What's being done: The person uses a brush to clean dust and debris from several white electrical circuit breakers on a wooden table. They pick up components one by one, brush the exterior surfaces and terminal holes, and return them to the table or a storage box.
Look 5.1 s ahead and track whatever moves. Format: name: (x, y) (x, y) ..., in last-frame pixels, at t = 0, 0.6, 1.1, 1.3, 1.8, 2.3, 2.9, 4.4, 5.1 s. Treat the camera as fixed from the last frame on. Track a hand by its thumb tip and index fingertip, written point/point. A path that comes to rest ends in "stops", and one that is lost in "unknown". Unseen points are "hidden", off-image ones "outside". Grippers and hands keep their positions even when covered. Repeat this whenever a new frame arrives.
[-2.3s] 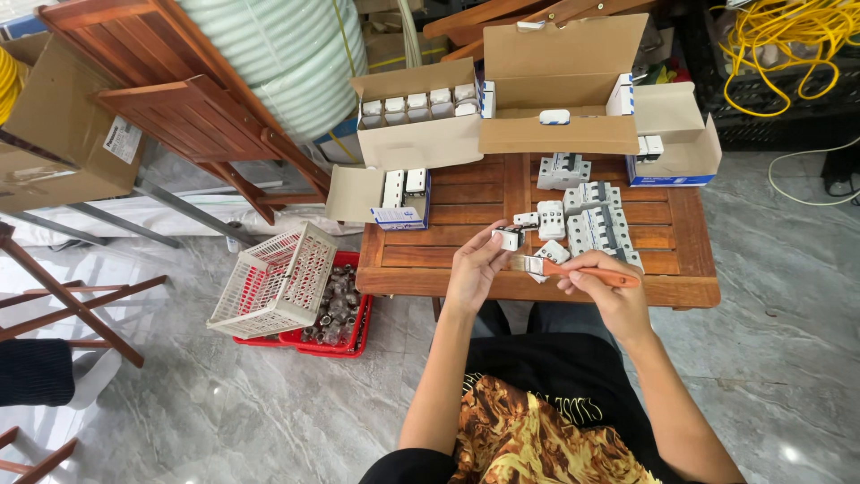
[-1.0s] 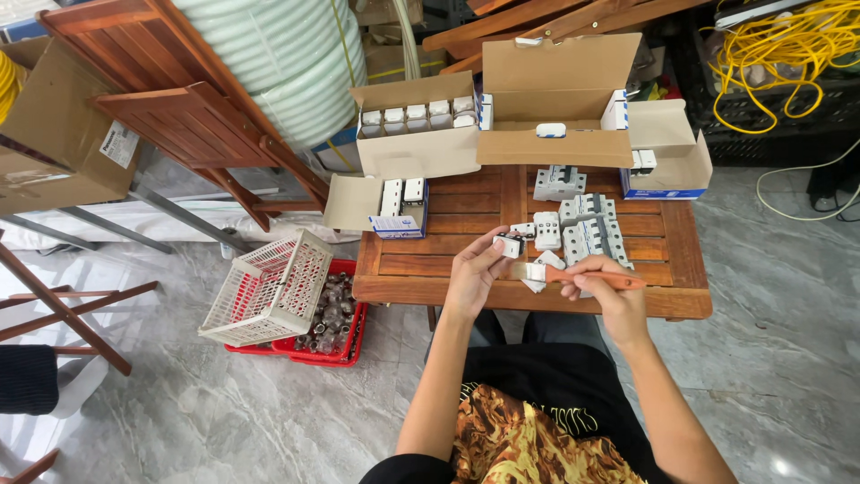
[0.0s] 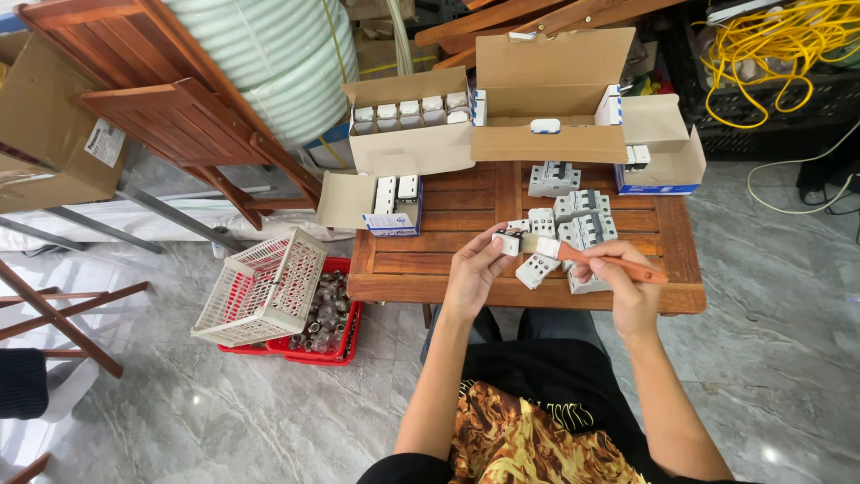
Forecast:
orange-handled paintbrush: (589, 258) (584, 259) (583, 260) (575, 276) (593, 264) (584, 271) (582, 280) (554, 295) (563, 276)
left hand: (501, 238)/(505, 224) (505, 238)/(509, 222) (498, 241)/(501, 224) (496, 241)/(498, 223) (491, 240)/(496, 223) (499, 238)/(506, 221) (503, 242)/(509, 222) (482, 240)/(487, 219) (484, 236)/(509, 228)
right hand: (593, 259)/(583, 254) (582, 259)/(573, 255) (581, 260)/(570, 257) (575, 277)/(566, 275) (589, 263)/(582, 262) (579, 270)/(569, 269) (573, 277)/(563, 278) (553, 309)/(535, 299) (553, 280)/(547, 272)

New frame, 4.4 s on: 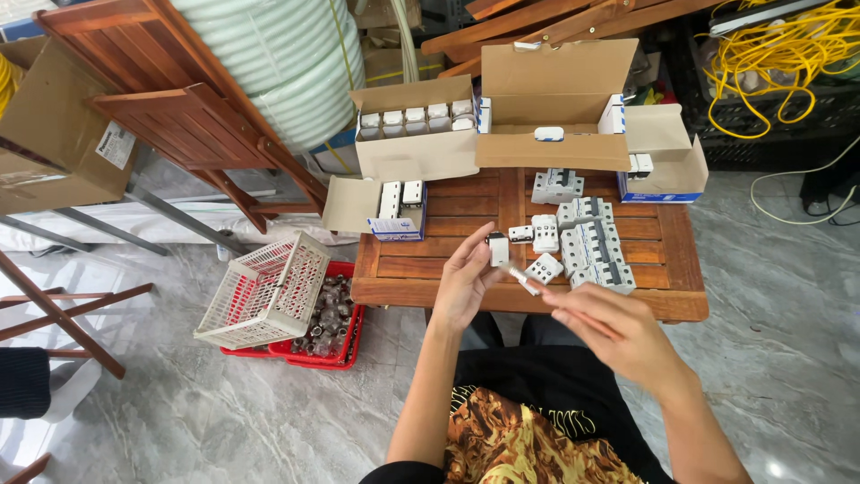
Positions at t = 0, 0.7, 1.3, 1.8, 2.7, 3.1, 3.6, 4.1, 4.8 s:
orange-handled paintbrush: (558, 301) (566, 283) (560, 312) (561, 296) (562, 290) (561, 292) (565, 290) (573, 283) (562, 269)
left hand: (486, 246)/(491, 226) (488, 243)/(513, 236) (482, 241)/(512, 236) (482, 237)/(506, 238) (482, 241)/(499, 240) (483, 241)/(498, 238) (485, 241)/(499, 236) (485, 244)/(502, 238) (490, 242)/(504, 241)
right hand: (556, 315)/(538, 305) (556, 287)/(550, 279) (552, 311)/(547, 317) (549, 293)/(551, 296) (555, 284)/(551, 290) (555, 286)/(553, 297) (557, 284)/(554, 293) (565, 277)/(559, 286) (560, 266)/(550, 268)

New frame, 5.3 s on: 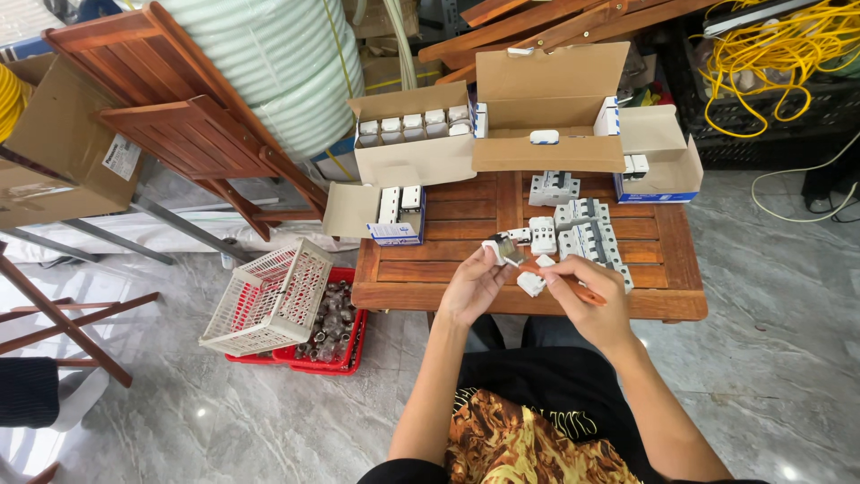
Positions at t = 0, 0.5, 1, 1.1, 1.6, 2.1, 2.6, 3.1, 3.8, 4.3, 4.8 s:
orange-handled paintbrush: (552, 276) (558, 292) (564, 289) (563, 274) (560, 270) (557, 273) (558, 278) (561, 296) (577, 281) (568, 288) (567, 292)
right hand: (548, 275)/(542, 279) (552, 283)/(551, 294) (558, 282)/(552, 291) (560, 270)/(553, 275) (560, 266)/(550, 266) (555, 272)/(547, 271) (556, 277)/(551, 279) (555, 286)/(551, 292) (588, 267)/(571, 276) (568, 270)/(559, 289) (565, 273)/(559, 297)

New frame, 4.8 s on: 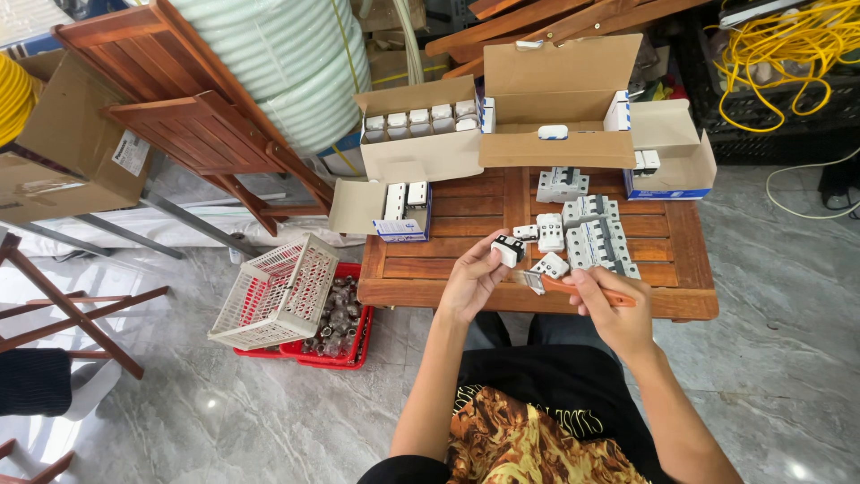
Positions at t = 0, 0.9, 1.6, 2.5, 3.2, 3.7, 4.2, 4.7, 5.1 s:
orange-handled paintbrush: (574, 289) (579, 267) (575, 268) (567, 274) (567, 294) (561, 276) (566, 285) (571, 282) (562, 302)
right hand: (572, 270)/(566, 295) (577, 261)/(575, 267) (572, 261)/(566, 270) (565, 265)/(559, 279) (561, 281)/(564, 298) (563, 267)/(557, 276) (563, 274)/(557, 287) (571, 270)/(566, 285) (558, 289)/(555, 309)

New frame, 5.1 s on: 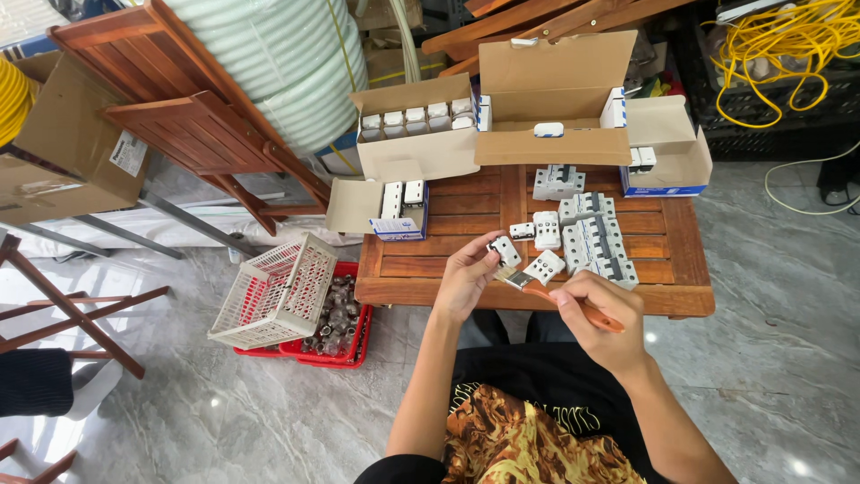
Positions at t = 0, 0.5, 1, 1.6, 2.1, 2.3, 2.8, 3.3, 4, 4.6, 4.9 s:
orange-handled paintbrush: (560, 300) (563, 298) (580, 274) (570, 280) (586, 273) (559, 291) (561, 294) (579, 279) (578, 270) (566, 281) (557, 289)
left hand: (498, 252)/(499, 231) (501, 252)/(502, 231) (505, 257)/(505, 235) (507, 259)/(506, 237) (508, 260)/(505, 238) (515, 258)/(511, 236) (501, 252)/(494, 231) (481, 253)/(486, 229) (490, 251)/(496, 226) stops
right hand: (557, 286)/(554, 307) (562, 283)/(560, 302) (580, 262)/(574, 280) (569, 269)/(563, 283) (587, 259)/(583, 275) (552, 276)/(548, 292) (555, 285)/(557, 299) (586, 266)/(577, 283) (584, 256)/(571, 267) (560, 271)/(558, 281) (550, 278)/(549, 293)

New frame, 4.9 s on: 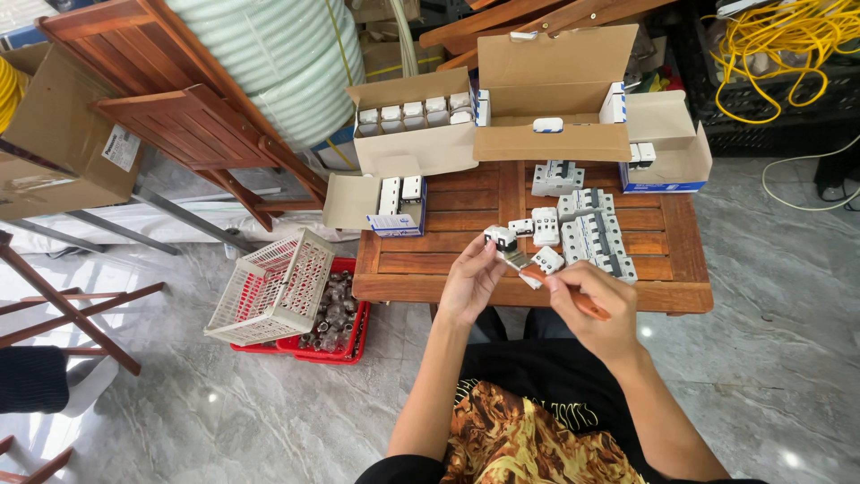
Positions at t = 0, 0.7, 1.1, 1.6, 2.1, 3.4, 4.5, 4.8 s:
orange-handled paintbrush: (556, 286) (574, 271) (568, 284) (562, 283) (569, 284) (586, 288) (623, 301) (642, 315)
small white and black electrical module: (500, 239) (506, 253) (501, 254) (506, 260) (507, 263) (516, 263) (601, 179) (683, 151)
left hand: (491, 243)/(496, 228) (519, 265)/(504, 228) (510, 266)/(505, 242) (516, 272)/(509, 245) (517, 273)/(512, 248) (525, 275)/(520, 251) (608, 184)/(601, 157) (695, 149)/(703, 144)
right hand: (550, 276)/(548, 290) (573, 258)/(571, 273) (561, 273)/(563, 287) (555, 282)/(560, 288) (565, 283)/(566, 290) (582, 282)/(584, 291) (628, 297)/(627, 298) (649, 312)/(645, 321)

